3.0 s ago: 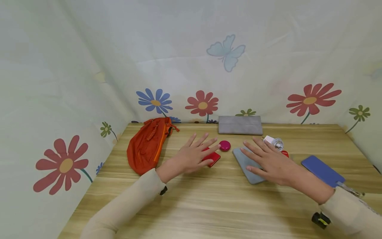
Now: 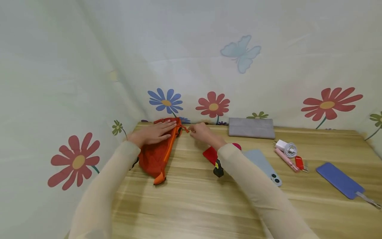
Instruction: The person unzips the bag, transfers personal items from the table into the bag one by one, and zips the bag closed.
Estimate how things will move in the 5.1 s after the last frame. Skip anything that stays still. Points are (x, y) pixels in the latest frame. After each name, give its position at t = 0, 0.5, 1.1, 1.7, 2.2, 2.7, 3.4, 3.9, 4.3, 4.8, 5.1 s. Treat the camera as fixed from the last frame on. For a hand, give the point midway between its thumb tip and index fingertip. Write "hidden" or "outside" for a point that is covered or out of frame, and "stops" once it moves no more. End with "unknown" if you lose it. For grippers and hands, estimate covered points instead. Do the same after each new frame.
right hand: (185, 131) (180, 129) (180, 128) (182, 129) (186, 131) (188, 138) (188, 130) (188, 133) (186, 138) (187, 150) (189, 147)

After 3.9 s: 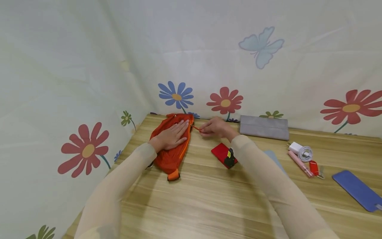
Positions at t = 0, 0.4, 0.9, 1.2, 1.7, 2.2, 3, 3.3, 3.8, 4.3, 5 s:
right hand: (197, 129) (195, 134) (195, 146) (197, 143) (196, 146) (195, 160) (196, 168) (194, 170) (193, 171) (197, 165) (203, 163)

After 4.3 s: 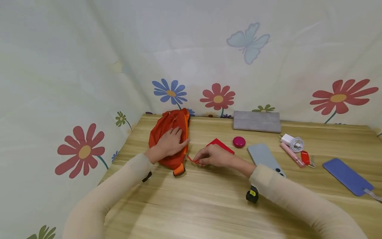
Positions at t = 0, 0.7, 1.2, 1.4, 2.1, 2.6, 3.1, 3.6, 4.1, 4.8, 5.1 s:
smartphone in light blue case: (266, 159) (266, 159) (266, 159) (266, 159) (266, 159) (266, 161) (265, 160) (269, 161) (279, 160) (281, 160) (282, 160)
left hand: (182, 134) (180, 137) (178, 140) (177, 138) (172, 132) (178, 135) (177, 137) (175, 133) (177, 131) stops
right hand: (192, 161) (198, 159) (213, 153) (220, 153) (250, 154) (251, 159) (252, 158) (254, 161) (257, 162) (258, 160) (258, 159)

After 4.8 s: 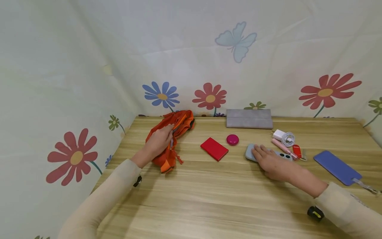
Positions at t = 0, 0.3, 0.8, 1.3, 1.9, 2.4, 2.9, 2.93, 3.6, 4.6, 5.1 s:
smartphone in light blue case: (269, 155) (269, 154) (270, 155) (270, 151) (264, 149) (258, 147) (250, 146) (249, 146) (245, 145) (202, 145) (188, 142)
right hand: (251, 157) (252, 156) (254, 155) (261, 151) (259, 148) (253, 144) (246, 140) (245, 140) (242, 134) (202, 135) (188, 133)

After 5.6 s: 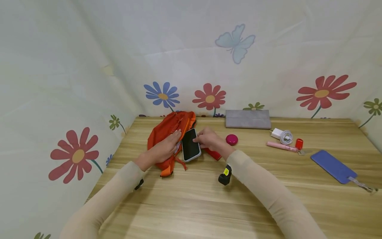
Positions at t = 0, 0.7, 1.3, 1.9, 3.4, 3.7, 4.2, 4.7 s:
smartphone in light blue case: (190, 145) (188, 143) (185, 136) (185, 133) (181, 137) stops
right hand: (189, 138) (187, 139) (187, 129) (186, 127) (184, 137) (184, 145) (183, 148) (183, 149)

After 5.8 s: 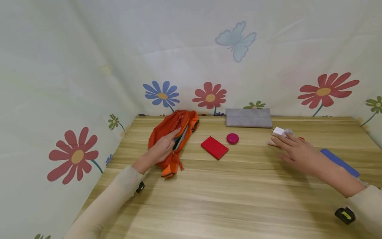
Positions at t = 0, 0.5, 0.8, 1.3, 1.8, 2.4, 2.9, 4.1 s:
flat blue case with strap: (339, 162) (339, 162) (332, 164) (328, 162) (326, 158) (327, 155) (324, 153) (300, 146)
right hand: (270, 148) (311, 156) (317, 158) (317, 160) (320, 159) (322, 158) (322, 156) (291, 150)

